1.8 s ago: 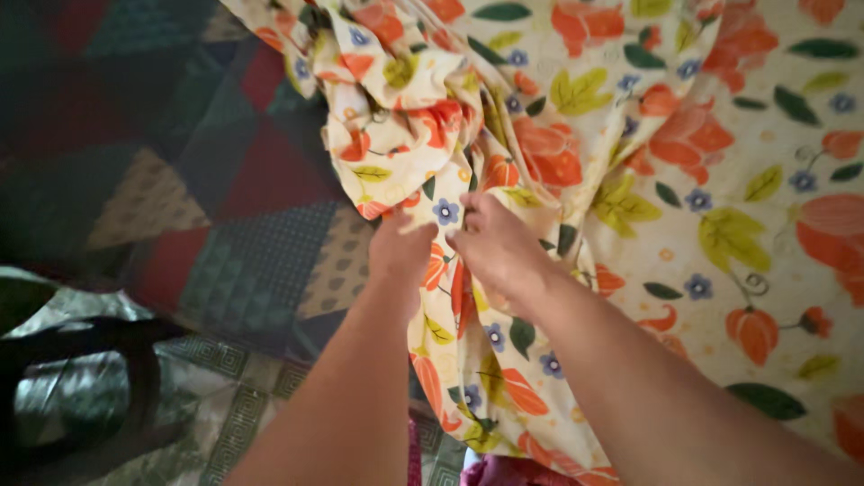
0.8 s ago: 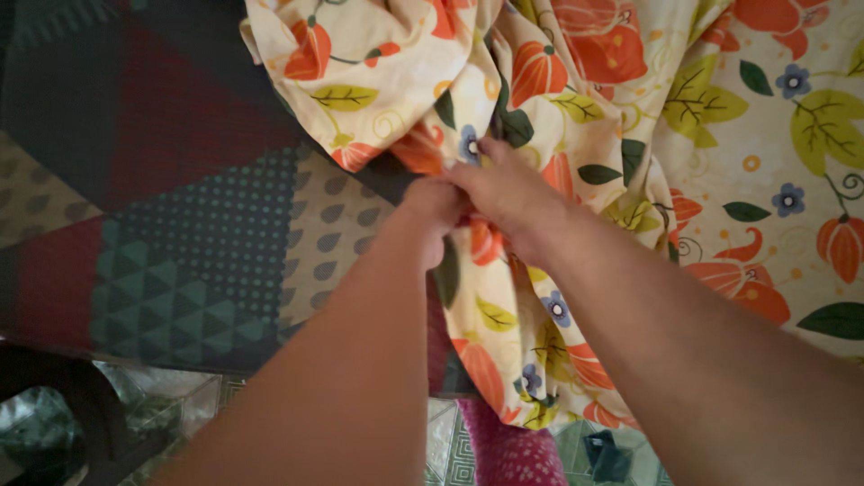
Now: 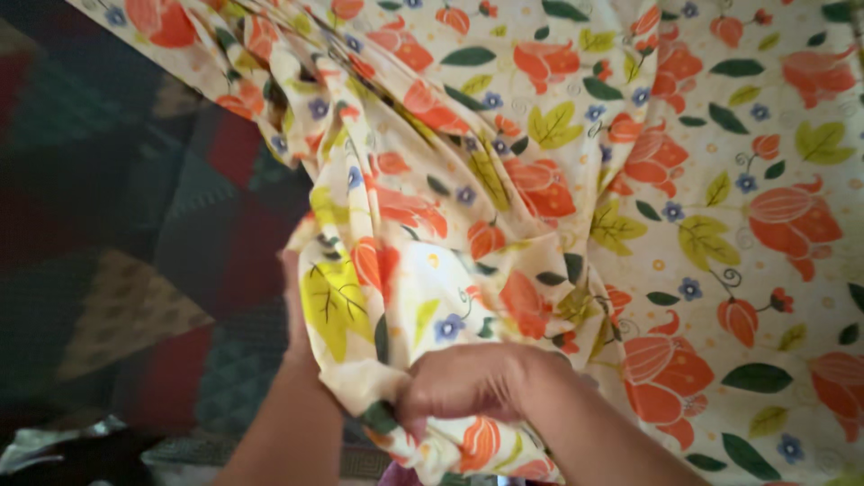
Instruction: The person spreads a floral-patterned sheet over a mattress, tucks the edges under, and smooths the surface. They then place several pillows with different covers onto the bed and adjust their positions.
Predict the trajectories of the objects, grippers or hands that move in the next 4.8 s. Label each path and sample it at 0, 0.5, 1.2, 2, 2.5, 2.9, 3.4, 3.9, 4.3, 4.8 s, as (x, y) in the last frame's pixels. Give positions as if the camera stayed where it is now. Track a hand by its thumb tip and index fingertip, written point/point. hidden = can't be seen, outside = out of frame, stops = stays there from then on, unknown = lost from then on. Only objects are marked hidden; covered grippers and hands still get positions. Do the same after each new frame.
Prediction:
cream floral bed sheet: (581, 203) (623, 126) (845, 63) (603, 26) (603, 17) (579, 38) outside (580, 29) (563, 40) (555, 17)
left hand: (322, 238)/(369, 218) (257, 203)/(300, 158) (406, 186)/(422, 163) (229, 274)/(254, 192) outside/(69, 129) (194, 176)/(198, 125) (120, 110)/(240, 139) (157, 148)/(216, 133) (136, 181)/(115, 123) outside/(149, 90)
right hand: (414, 438)/(395, 435) (359, 157)/(365, 203) (569, 424)/(540, 391) (212, 155)/(282, 235) (255, 323)/(235, 292) (249, 61)/(271, 172) (181, 154)/(172, 188) (235, 284)/(226, 296) outside/(194, 89) (176, 101)/(125, 88)

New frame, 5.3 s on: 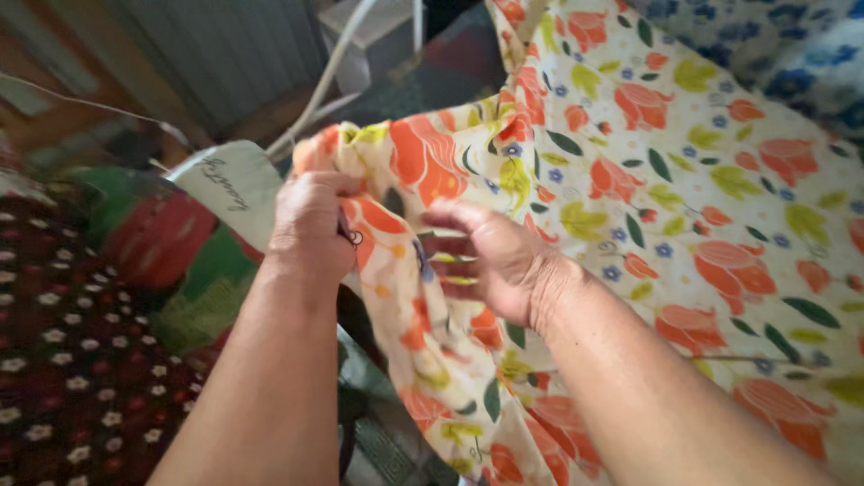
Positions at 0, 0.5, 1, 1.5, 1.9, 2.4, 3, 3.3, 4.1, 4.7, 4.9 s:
cream floral bed sheet: (641, 236) (582, 189) (588, 175) (508, 123) (471, 120) (473, 129) (451, 130) (455, 132) (573, 283) stops
left hand: (357, 176)/(351, 157) (337, 136)/(398, 163) (382, 130)/(401, 143) (300, 95)/(332, 93) (293, 76)/(338, 111) (260, 97)/(262, 94) (221, 95)/(206, 90) (225, 117)/(212, 102) (468, 197)/(477, 183) (542, 319)/(550, 301) (529, 333)/(539, 311)
right hand: (436, 208)/(423, 227) (411, 144)/(387, 158) (396, 204)/(364, 199) (366, 59)/(345, 101) (304, 123)/(293, 122) (286, 134)/(283, 121) (299, 107)/(322, 91) (306, 110)/(331, 92) (499, 231)/(522, 224) (561, 338)/(580, 319) (545, 352)/(559, 322)

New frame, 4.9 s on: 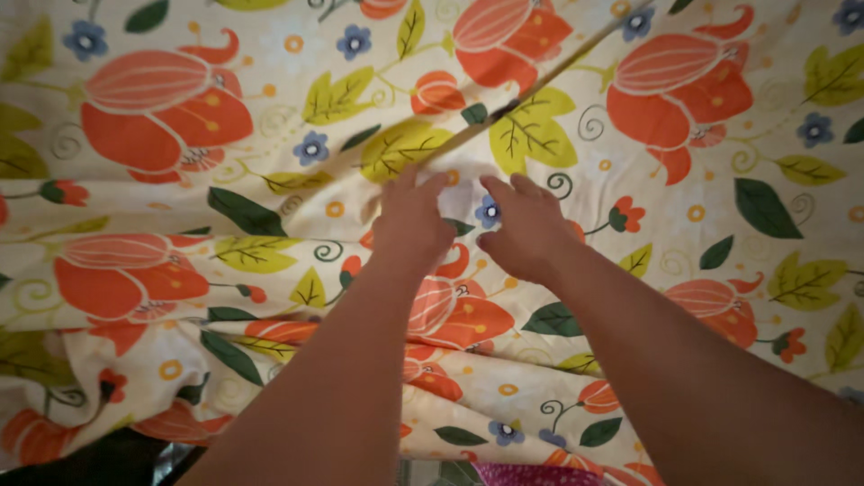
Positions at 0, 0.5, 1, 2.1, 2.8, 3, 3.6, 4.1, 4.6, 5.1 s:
cream floral bed sheet: (445, 155) (427, 209) (436, 221) outside outside outside outside (746, 155) (685, 159) (697, 161)
left hand: (447, 226)/(447, 178) (437, 246)/(439, 242) (471, 301)/(470, 302) outside outside outside (824, 265)/(796, 210) (703, 250)/(722, 190) (683, 278)/(673, 273) (685, 273)/(690, 233)
right hand: (482, 246)/(487, 179) (478, 249)/(475, 222) (507, 280)/(503, 263) outside outside outside (853, 329)/outside (732, 272)/(743, 197) (708, 251)/(701, 245) (742, 260)/(760, 209)

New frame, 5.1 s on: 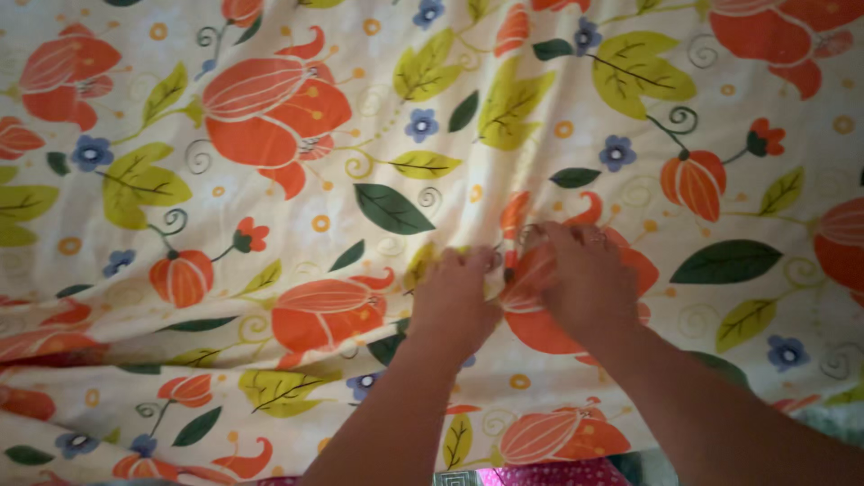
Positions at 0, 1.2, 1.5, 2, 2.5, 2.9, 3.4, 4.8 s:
cream floral bed sheet: (419, 203) (432, 175) (467, 168) (540, 184) (552, 181) (534, 172) (597, 156) (582, 158)
left hand: (487, 310)/(488, 266) (505, 271)/(507, 267) (504, 267)/(505, 256) (520, 299)/(526, 265) (568, 329)/(570, 322) (551, 319)/(568, 299) (555, 306)/(543, 278) (633, 314)/(637, 308)
right hand: (539, 288)/(541, 231) (562, 325)/(564, 279) (572, 333)/(581, 265) (614, 357)/(613, 282) (624, 352)/(618, 286) (639, 336)/(638, 322) (723, 370)/(780, 340) (815, 417)/(794, 417)

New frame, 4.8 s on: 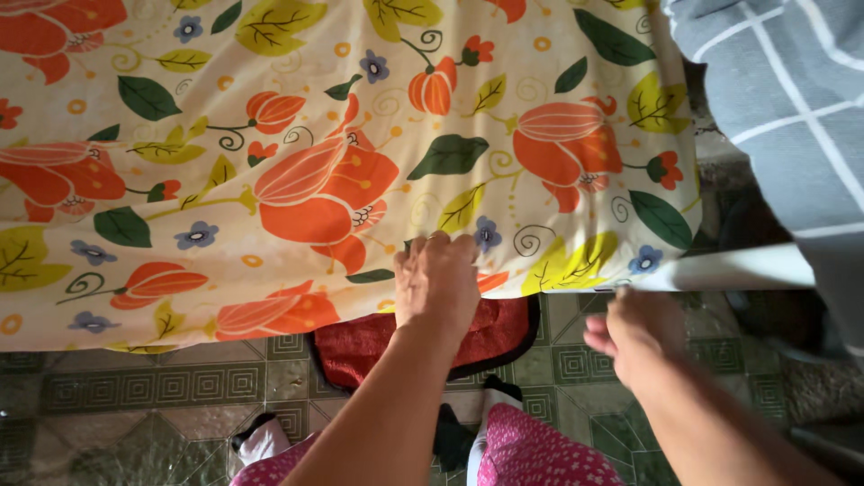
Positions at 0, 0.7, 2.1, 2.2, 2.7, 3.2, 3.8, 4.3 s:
cream floral bed sheet: (351, 155) (357, 160) (380, 173) (383, 177) (354, 178) (348, 188) (357, 185) (347, 183)
left hand: (467, 266)/(469, 261) (488, 267)/(490, 261) (405, 264)/(411, 286) (404, 262)/(406, 287) (378, 304)/(384, 318) (319, 294)/(321, 304) (289, 295)/(328, 292) (206, 303)/(271, 260)
right hand: (620, 289)/(612, 296) (573, 244)/(587, 244) (540, 250)/(540, 272) (542, 255)/(544, 271) (544, 283)/(549, 287) (563, 286)/(564, 291) (549, 276)/(542, 277) (552, 258)/(512, 231)

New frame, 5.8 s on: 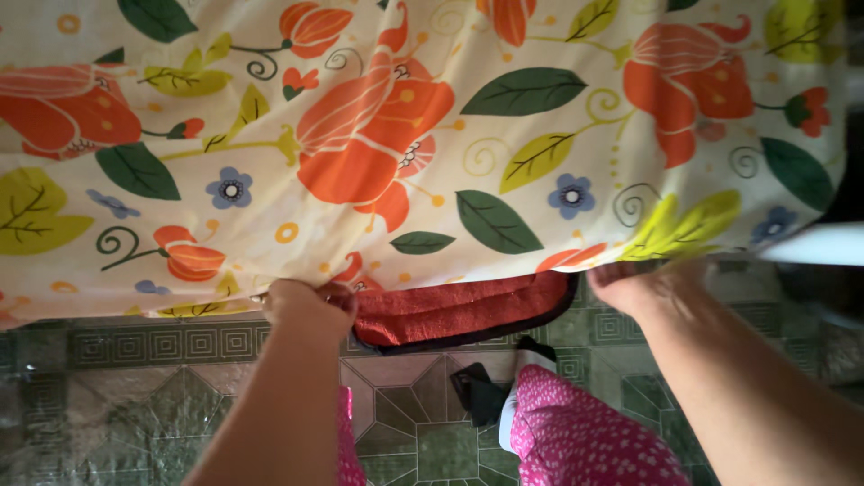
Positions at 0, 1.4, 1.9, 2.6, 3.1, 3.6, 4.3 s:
cream floral bed sheet: (398, 135) (372, 125) (339, 107) stops
left hand: (299, 274)/(318, 266) (394, 221)/(403, 229) (412, 269)/(398, 279) unknown
right hand: (695, 237)/(635, 230) (702, 256)/(687, 253) (637, 281)/(632, 285) unknown

